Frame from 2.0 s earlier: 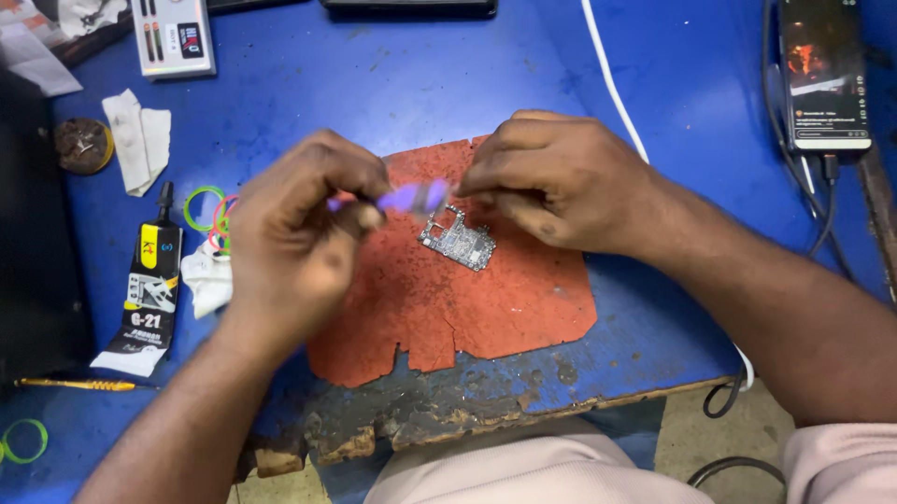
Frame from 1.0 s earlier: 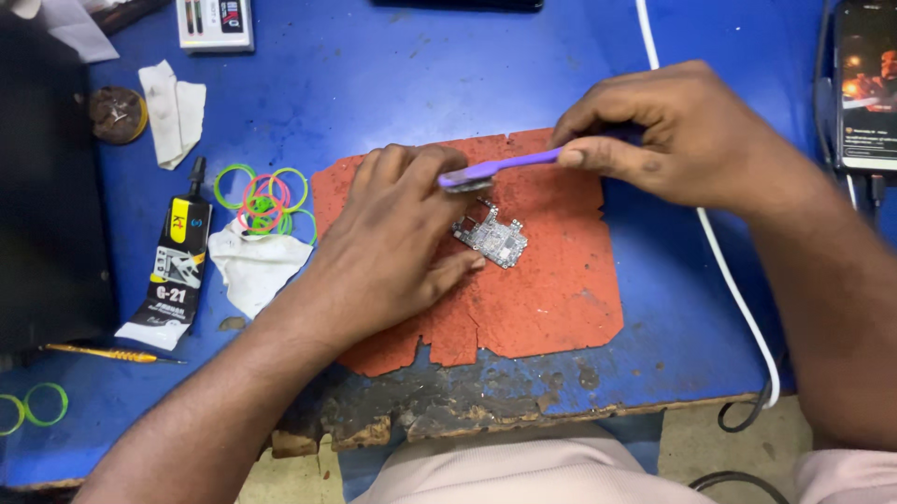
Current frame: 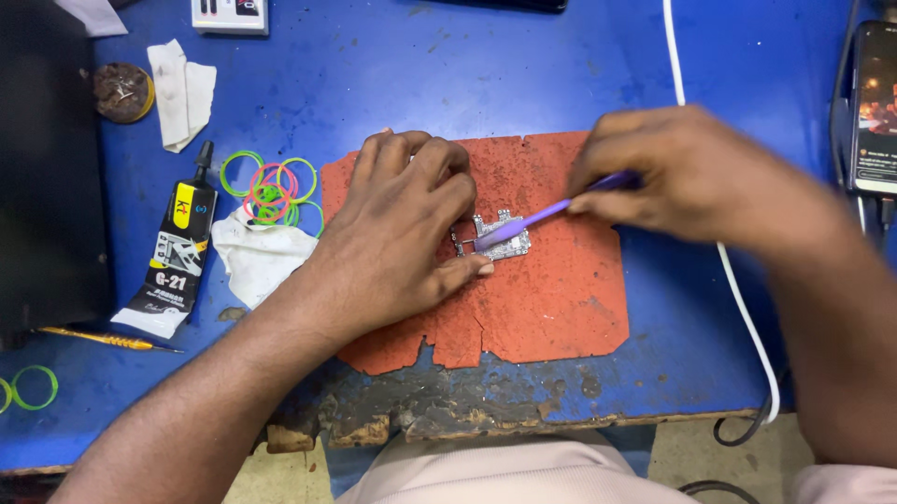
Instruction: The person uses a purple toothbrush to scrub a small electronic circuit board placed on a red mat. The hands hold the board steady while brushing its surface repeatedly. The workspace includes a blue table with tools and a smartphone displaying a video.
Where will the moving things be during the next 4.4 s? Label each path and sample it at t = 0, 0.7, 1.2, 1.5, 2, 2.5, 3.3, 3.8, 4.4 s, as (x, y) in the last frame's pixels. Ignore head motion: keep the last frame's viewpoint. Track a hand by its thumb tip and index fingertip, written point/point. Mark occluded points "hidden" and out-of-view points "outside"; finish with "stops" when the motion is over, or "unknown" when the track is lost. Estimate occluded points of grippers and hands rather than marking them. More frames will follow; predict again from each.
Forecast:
purple toothbrush: (549, 211) (543, 210) (539, 216) (530, 218) (546, 202) (544, 204) (546, 219) (554, 211) (536, 219)
left hand: (485, 273)/(459, 205) (478, 271)/(454, 205) (479, 270)/(455, 204) (481, 271)/(460, 202) (474, 272)/(458, 209) (474, 272)/(458, 209) (459, 279)/(456, 207) (387, 123)/(340, 185) (440, 179)/(380, 210)
right hand: (584, 215)/(574, 188) (572, 215)/(570, 193) (570, 219)/(566, 196) (564, 223)/(565, 198) (578, 206)/(576, 181) (580, 206)/(573, 183) (579, 219)/(574, 196) (588, 209)/(578, 183) (573, 224)/(573, 202)

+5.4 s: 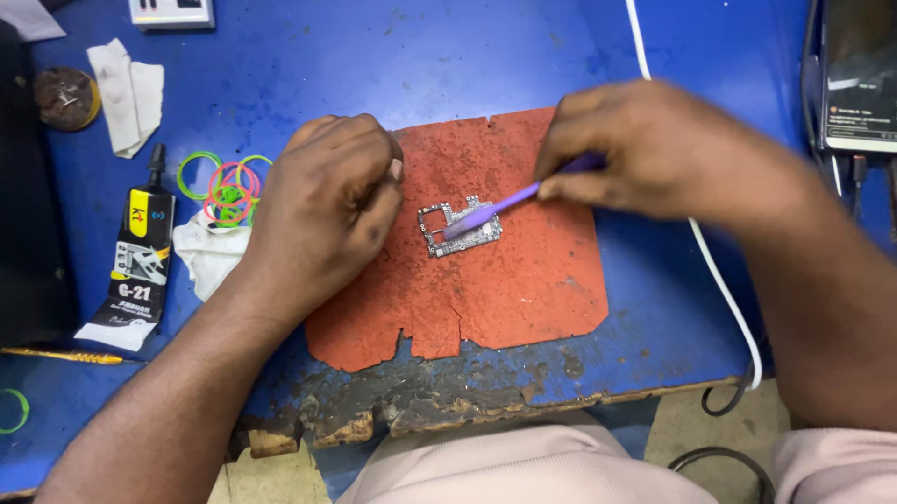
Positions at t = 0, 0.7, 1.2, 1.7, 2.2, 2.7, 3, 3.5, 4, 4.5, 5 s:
purple toothbrush: (516, 199) (528, 185) (508, 207) (529, 194) (500, 213) (533, 187) (531, 190) (498, 215) (526, 187) (500, 206) (529, 230)
small circuit board: (460, 227) (460, 227) (460, 227) (462, 229) (461, 228) (462, 229) (463, 229) (461, 230) (464, 230) (461, 230) (466, 256)
left hand: (390, 177)/(375, 182) (368, 183)/(351, 194) (346, 175)/(380, 172) (417, 217)/(434, 195) (411, 216)/(426, 202) (413, 216)/(424, 202) (413, 219)/(424, 205) (419, 220)/(426, 203) (417, 219)/(428, 202) (413, 216)/(424, 205) (418, 247)/(429, 228)
right hand: (550, 200)/(547, 174) (562, 188)/(555, 165) (547, 212)/(542, 187) (565, 194)/(561, 171) (539, 222)/(539, 199) (565, 188)/(560, 166) (567, 190)/(559, 170) (536, 222)/(533, 199) (560, 184)/(551, 166) (542, 213)/(535, 189) (561, 228)/(549, 205)

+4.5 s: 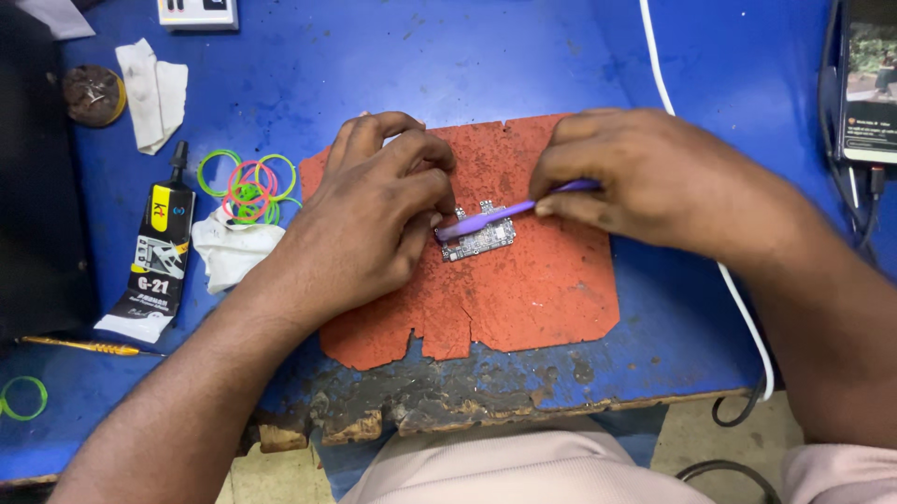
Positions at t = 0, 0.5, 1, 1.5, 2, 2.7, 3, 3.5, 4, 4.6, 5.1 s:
purple toothbrush: (513, 210) (541, 234) (562, 367) (532, 299) (532, 202) (523, 188) (537, 188) (491, 215) (539, 183) (512, 197) (528, 189)
small circuit board: (474, 232) (478, 259) (526, 372) (488, 305) (458, 227) stops
left hand: (427, 218)/(439, 207) (431, 248)/(443, 230) (489, 355)/(498, 350) (449, 291)/(459, 278) (412, 210)/(424, 195) (409, 206)/(427, 192) (413, 209)/(429, 192) (415, 211)/(427, 197) (413, 210)/(429, 195) stops
right hand: (554, 218)/(548, 194) (573, 233)/(562, 210) (595, 365)/(586, 348) (562, 303)/(557, 285) (560, 206)/(555, 179) (553, 192)/(555, 165) (558, 192)/(558, 165) (532, 221)/(535, 197) (560, 191)/(554, 161) (547, 206)/(547, 179) (558, 193)/(554, 164)

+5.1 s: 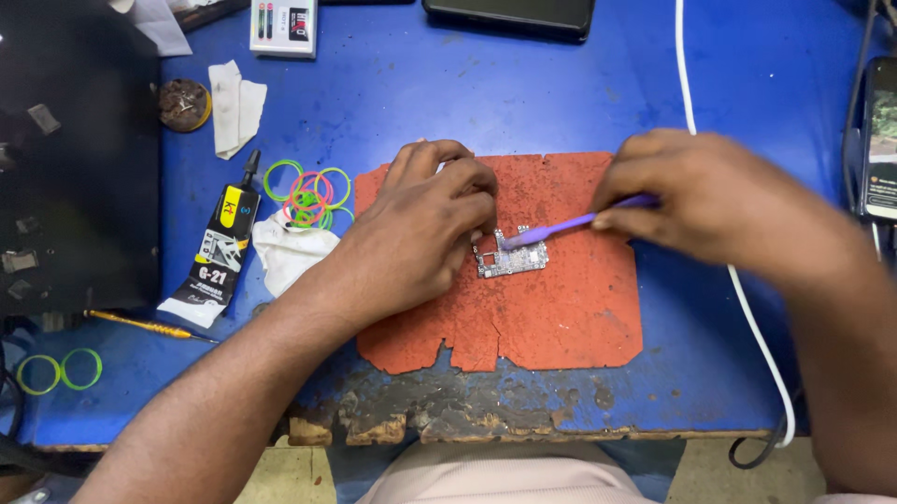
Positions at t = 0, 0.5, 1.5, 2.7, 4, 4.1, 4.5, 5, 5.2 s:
purple toothbrush: (572, 224) (549, 237) (544, 257) (582, 247) (551, 239) (575, 228) (587, 226) (548, 243) (581, 228)
right hand: (599, 229)/(597, 203) (589, 247)/(588, 223) (587, 264)/(586, 240) (611, 255)/(607, 226) (595, 251)/(589, 228) (609, 235)/(600, 214) (615, 236)/(603, 213) (589, 250)/(584, 230) (610, 238)/(603, 214)

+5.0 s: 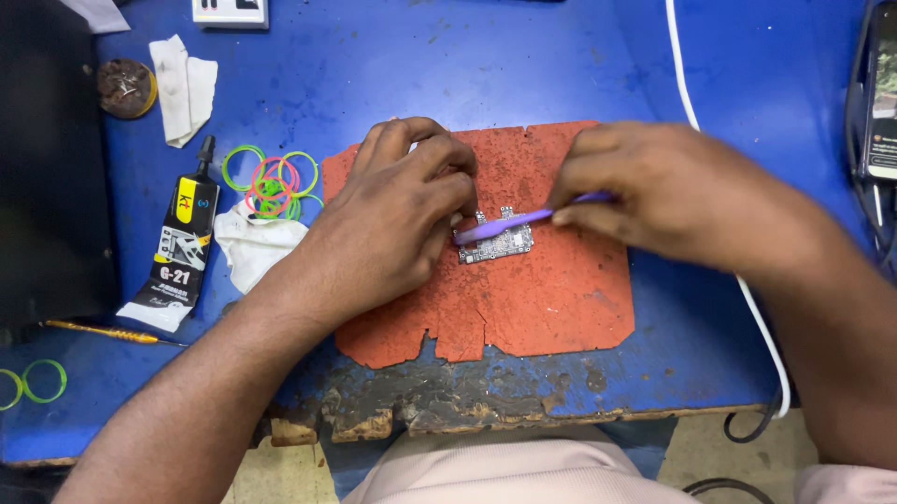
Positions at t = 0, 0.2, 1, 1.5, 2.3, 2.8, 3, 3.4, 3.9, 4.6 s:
purple toothbrush: (533, 217) (567, 199) (545, 207) (543, 214) (567, 195) (525, 228) (559, 198) (547, 204) (532, 222) (536, 217)
right hand: (576, 222)/(570, 201) (598, 208)/(590, 184) (589, 216)/(582, 192) (589, 221)/(582, 200) (599, 186)/(593, 167) (584, 204)/(572, 198) (600, 187)/(590, 175) (599, 186)/(583, 178) (586, 201)/(578, 194) (585, 198)/(573, 189)

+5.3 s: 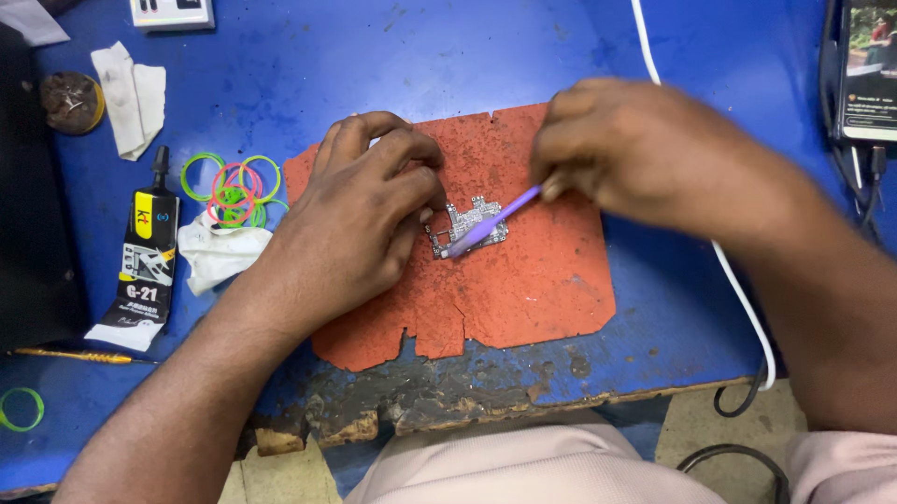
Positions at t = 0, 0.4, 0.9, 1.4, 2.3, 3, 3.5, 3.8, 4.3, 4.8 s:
purple toothbrush: (514, 207) (532, 185) (501, 204) (529, 181) (514, 212) (522, 211) (510, 201) (522, 191) (501, 203) (527, 190)
left hand: (420, 219)/(431, 202) (417, 219)/(428, 202) (413, 218)/(427, 203) (416, 220)/(430, 200) (414, 215)/(426, 198) (402, 233)/(435, 209) (404, 232)/(435, 210) stops
right hand: (565, 180)/(547, 174) (572, 167)/(557, 152) (562, 179)/(549, 173) (571, 167)/(558, 155) (563, 196)/(556, 185) (570, 190)/(559, 179) (569, 175)/(553, 167) (570, 178)/(557, 164) (559, 194)/(547, 183) (565, 179)/(567, 162)

